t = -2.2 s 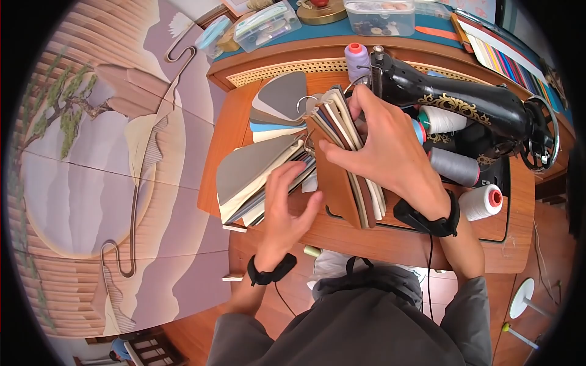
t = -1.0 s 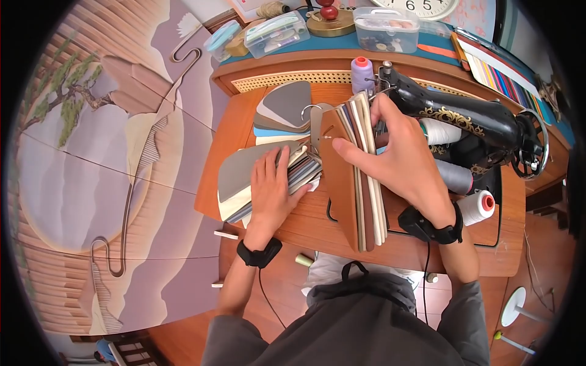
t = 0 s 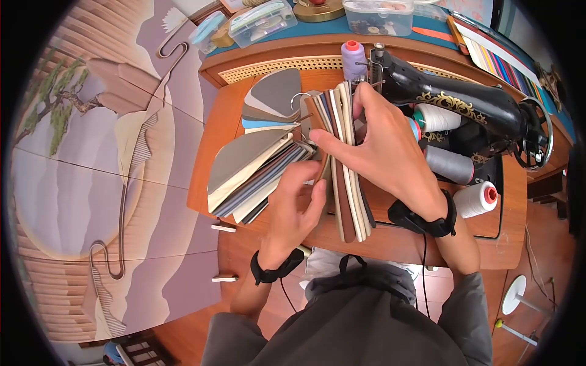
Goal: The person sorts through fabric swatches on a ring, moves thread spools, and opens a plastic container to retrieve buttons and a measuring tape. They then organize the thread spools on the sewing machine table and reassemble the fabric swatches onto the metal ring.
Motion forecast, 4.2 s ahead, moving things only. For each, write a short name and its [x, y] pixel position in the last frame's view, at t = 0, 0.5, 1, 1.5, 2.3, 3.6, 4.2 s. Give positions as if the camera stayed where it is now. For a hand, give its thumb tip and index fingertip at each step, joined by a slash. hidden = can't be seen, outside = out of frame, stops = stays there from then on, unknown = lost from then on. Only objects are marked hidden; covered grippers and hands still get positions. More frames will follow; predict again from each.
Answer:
brown and cream swatch bundle on a metal ring: [342, 165] [343, 166] [341, 166] [340, 165] [341, 165] [329, 162] [316, 166]
left hand: [324, 185]/[318, 168] [339, 194]/[329, 174] [353, 196]/[340, 173] [341, 195]/[336, 173] [341, 195]/[330, 178] [334, 189]/[319, 170] [330, 182]/[308, 171]
right hand: [321, 137]/[363, 120] [322, 138]/[362, 122] [319, 136]/[364, 118] [318, 137]/[359, 119] [318, 137]/[359, 117] [328, 117]/[336, 118] [316, 152]/[319, 137]

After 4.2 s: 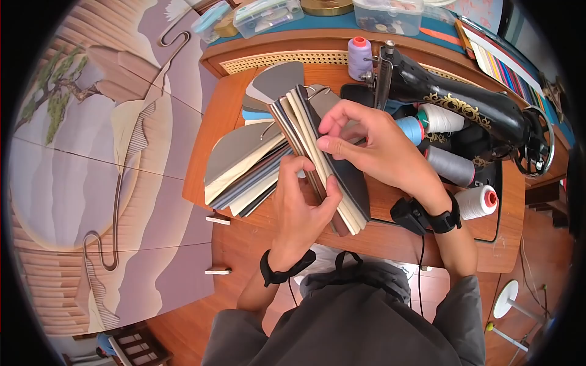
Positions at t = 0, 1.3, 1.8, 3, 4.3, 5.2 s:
brown and cream swatch bundle on a metal ring: [320, 160] [337, 159] [335, 158] [332, 158] [334, 174] [345, 189]
left hand: [333, 177]/[312, 165] [330, 176]/[319, 163] [337, 177]/[324, 164] [343, 177]/[325, 160] [271, 174]/[259, 159] [278, 176]/[253, 137]
right hand: [322, 146]/[325, 131] [331, 137]/[339, 114] [328, 135]/[337, 115] [326, 134]/[333, 117] [322, 157]/[329, 129] [341, 168]/[357, 129]

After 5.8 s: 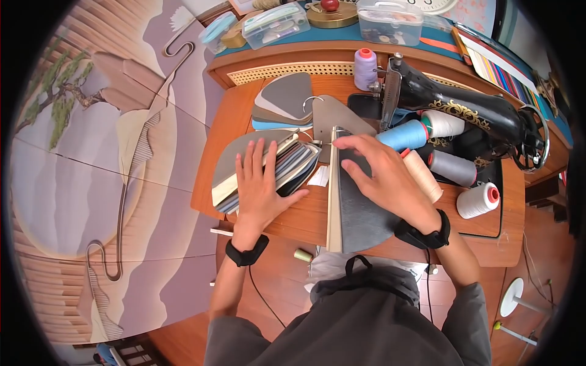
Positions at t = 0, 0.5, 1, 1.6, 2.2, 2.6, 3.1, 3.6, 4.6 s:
gray, cream and blue swatch bundle on a metal ring: [261, 172] [245, 154] [260, 178] [260, 182] [259, 178] [257, 179] [258, 181] [256, 181] [241, 173]
left hand: [302, 189]/[274, 143] [252, 162]/[229, 142] [275, 196]/[261, 167] [279, 142]/[281, 147] [286, 186]/[248, 138] [286, 184]/[265, 140] [282, 184]/[267, 138] [280, 180]/[272, 139] [240, 178]/[234, 143]
right hand: [348, 166]/[342, 143] [311, 141]/[308, 125] [292, 146]/[287, 149] [297, 145]/[290, 155] [291, 163]/[293, 147] [293, 167]/[294, 147] [298, 167]/[305, 129] [298, 168]/[306, 124] [290, 137]/[277, 123]

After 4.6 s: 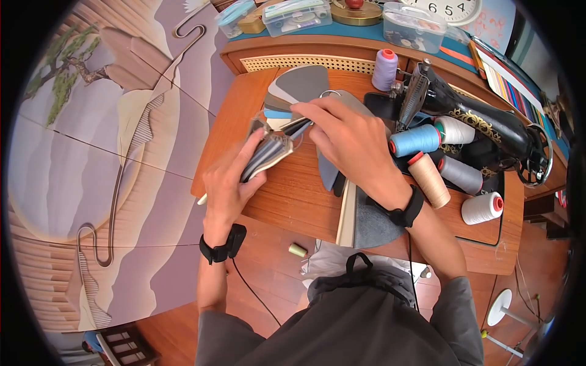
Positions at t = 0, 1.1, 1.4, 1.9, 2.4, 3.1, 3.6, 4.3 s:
brown and cream swatch bundle on a metal ring: [368, 215] [368, 215] [368, 215] [368, 215] [368, 215] [368, 215] [368, 215] [405, 188]
gray, cream and blue swatch bundle on a metal ring: [255, 160] [258, 168] [258, 169] [255, 174] [253, 175] [259, 175] [254, 179] [254, 179]
small bunch of slate-blue and dark swatches: [328, 156] [328, 171] [330, 176] [328, 178] [329, 180] [417, 103] [481, 116] [470, 116]
left hand: [254, 165]/[254, 127] [267, 178]/[279, 139] [261, 182]/[273, 143] [270, 188]/[282, 153] [270, 197]/[285, 162] [289, 175]/[278, 137] [368, 157]/[347, 128] [379, 142]/[359, 112]
right hand: [317, 127]/[307, 110] [325, 144]/[313, 133] [319, 143]/[308, 132] [319, 146]/[310, 133] [323, 153]/[304, 151] [479, 86]/[488, 75] [538, 106]/[538, 88] [497, 82]/[491, 55]

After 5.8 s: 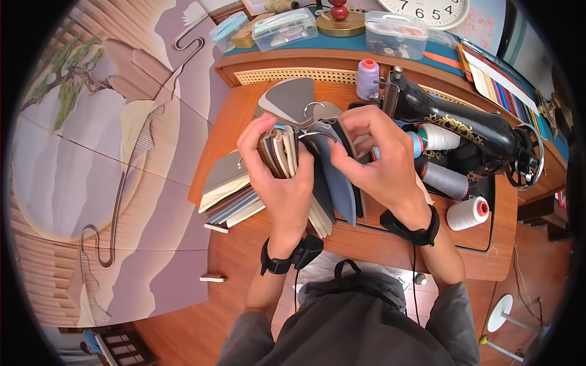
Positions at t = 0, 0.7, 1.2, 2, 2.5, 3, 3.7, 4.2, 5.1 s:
brown and cream swatch bundle on a metal ring: [300, 178] [310, 181] [330, 178] [332, 181] [326, 180] [331, 183] [323, 186] [324, 187] [316, 188]
small bunch of slate-blue and dark swatches: [338, 172] [351, 167] [353, 152] [362, 154] [361, 148] [362, 153] [361, 155] [362, 160] [353, 161]
left hand: [299, 144]/[267, 118] [311, 159]/[236, 123] [348, 151]/[279, 106] [338, 134]/[318, 121] [333, 137]/[293, 128] [341, 140]/[304, 127] [328, 136]/[289, 128] [323, 137]/[288, 132] [315, 146]/[272, 148]
right hand: [335, 142]/[346, 125] [338, 136]/[341, 129] [344, 118]/[353, 110] [348, 127]/[345, 104] [356, 133]/[349, 100] [355, 130]/[348, 107] [347, 144]/[344, 117] [355, 149]/[337, 139] [353, 153]/[344, 129]

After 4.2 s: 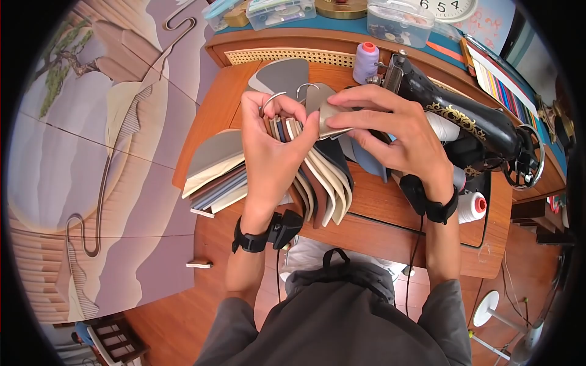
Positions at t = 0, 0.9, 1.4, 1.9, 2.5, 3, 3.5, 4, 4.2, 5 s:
brown and cream swatch bundle on a metal ring: [318, 172] [309, 172] [312, 170] [315, 171] [320, 158] stops
small bunch of slate-blue and dark swatches: [361, 145] [351, 145] [353, 143] [358, 141] [360, 133] stops
left hand: [318, 117]/[280, 109] [309, 126]/[261, 126] [317, 117]/[277, 113] [317, 121]/[278, 106] [301, 135]/[278, 103] [297, 138]/[285, 113] [294, 138]/[281, 117] [303, 141]/[293, 124] [302, 140]/[289, 123] [312, 146]/[304, 127]
right hand: [353, 131]/[334, 119] [351, 136]/[342, 110] [345, 125]/[341, 104] [342, 125]/[344, 102] [349, 106]/[353, 88] [353, 102]/[356, 83] stops

